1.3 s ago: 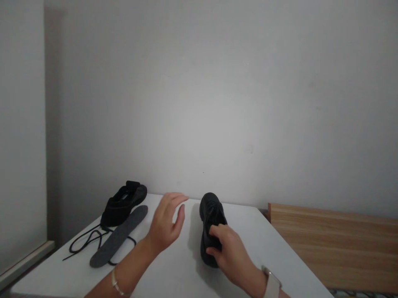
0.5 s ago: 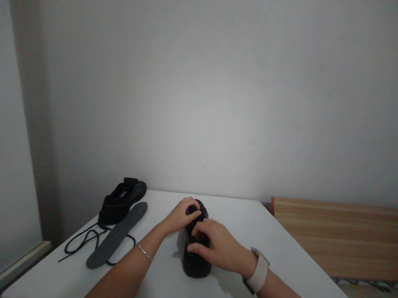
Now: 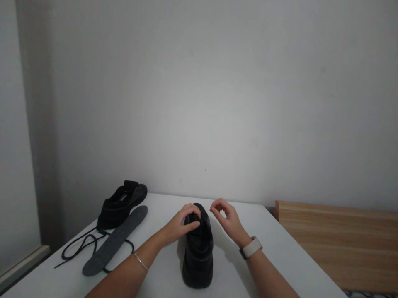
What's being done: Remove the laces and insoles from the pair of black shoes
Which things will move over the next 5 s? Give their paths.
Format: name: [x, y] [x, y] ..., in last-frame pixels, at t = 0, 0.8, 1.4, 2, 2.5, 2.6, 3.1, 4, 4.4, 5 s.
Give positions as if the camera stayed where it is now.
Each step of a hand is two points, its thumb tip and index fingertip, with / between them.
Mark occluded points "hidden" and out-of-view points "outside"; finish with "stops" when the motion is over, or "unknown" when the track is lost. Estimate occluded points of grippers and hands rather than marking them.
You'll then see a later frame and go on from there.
left hand: [201, 223]/[201, 221] [200, 217]/[199, 219] [199, 220]/[200, 218] [194, 221]/[196, 223] [189, 208]/[193, 223] [187, 205]/[187, 225] [193, 217]/[190, 218] stops
right hand: [212, 208]/[211, 210] [203, 224]/[203, 218] [219, 205]/[215, 210] [205, 221]/[203, 216] [212, 215]/[210, 225] [215, 211]/[213, 222] [206, 219]/[206, 218] [207, 218]/[208, 219] [207, 219]/[208, 220] [209, 215]/[210, 216]

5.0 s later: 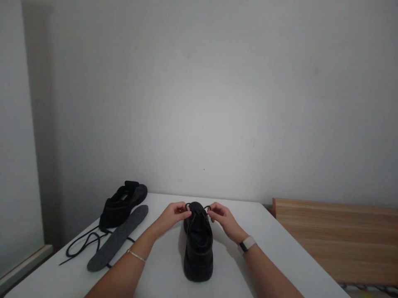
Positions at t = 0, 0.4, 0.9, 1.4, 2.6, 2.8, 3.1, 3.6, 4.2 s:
left hand: [192, 213]/[189, 215] [183, 201]/[185, 206] [192, 210]/[189, 213] [193, 212]/[191, 215] [189, 209]/[187, 212] [191, 211]/[188, 214] [188, 205]/[187, 210] [185, 201]/[183, 205] [192, 210]/[189, 212]
right hand: [209, 212]/[209, 213] [221, 200]/[218, 204] [209, 212]/[207, 213] [206, 212]/[208, 216] [210, 210]/[211, 213] [209, 211]/[209, 215] [214, 205]/[212, 210] [221, 200]/[221, 205] [207, 213]/[206, 214]

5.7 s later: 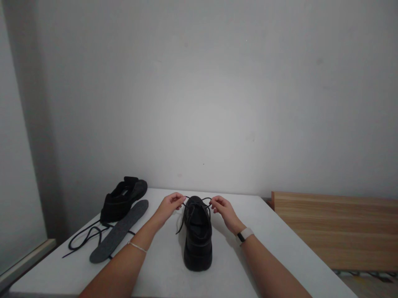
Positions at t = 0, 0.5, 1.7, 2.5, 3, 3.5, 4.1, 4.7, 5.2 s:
black shoelace: [198, 202] [198, 202] [197, 207] [199, 203] [199, 200] [199, 198] [199, 196] [197, 190] [195, 185]
left hand: [187, 199]/[185, 203] [188, 202]/[186, 204] [185, 196]/[184, 208] [190, 202]/[191, 202] [189, 199]/[188, 199] [187, 199]/[186, 199] [188, 201]/[186, 202] [177, 190]/[176, 191] [160, 182]/[159, 181]
right hand: [211, 202]/[211, 205] [211, 203]/[210, 206] [212, 201]/[209, 204] [207, 202]/[208, 205] [209, 200]/[209, 200] [211, 200]/[210, 201] [212, 199]/[211, 203] [220, 194]/[218, 196] [236, 187]/[233, 189]

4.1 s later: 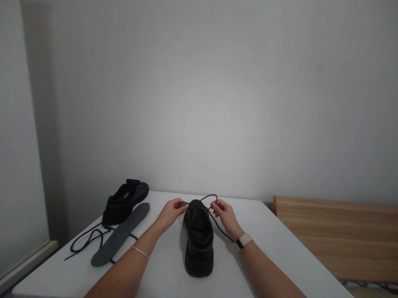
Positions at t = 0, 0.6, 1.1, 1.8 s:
black shoelace: [200, 199] [199, 194] [197, 188] [155, 200]
left hand: [189, 205]/[187, 206] [178, 194]/[177, 195] [162, 185]/[161, 184] [163, 174]/[161, 181]
right hand: [213, 203]/[212, 207] [222, 198]/[220, 200] [237, 191]/[234, 193] [162, 194]/[159, 187]

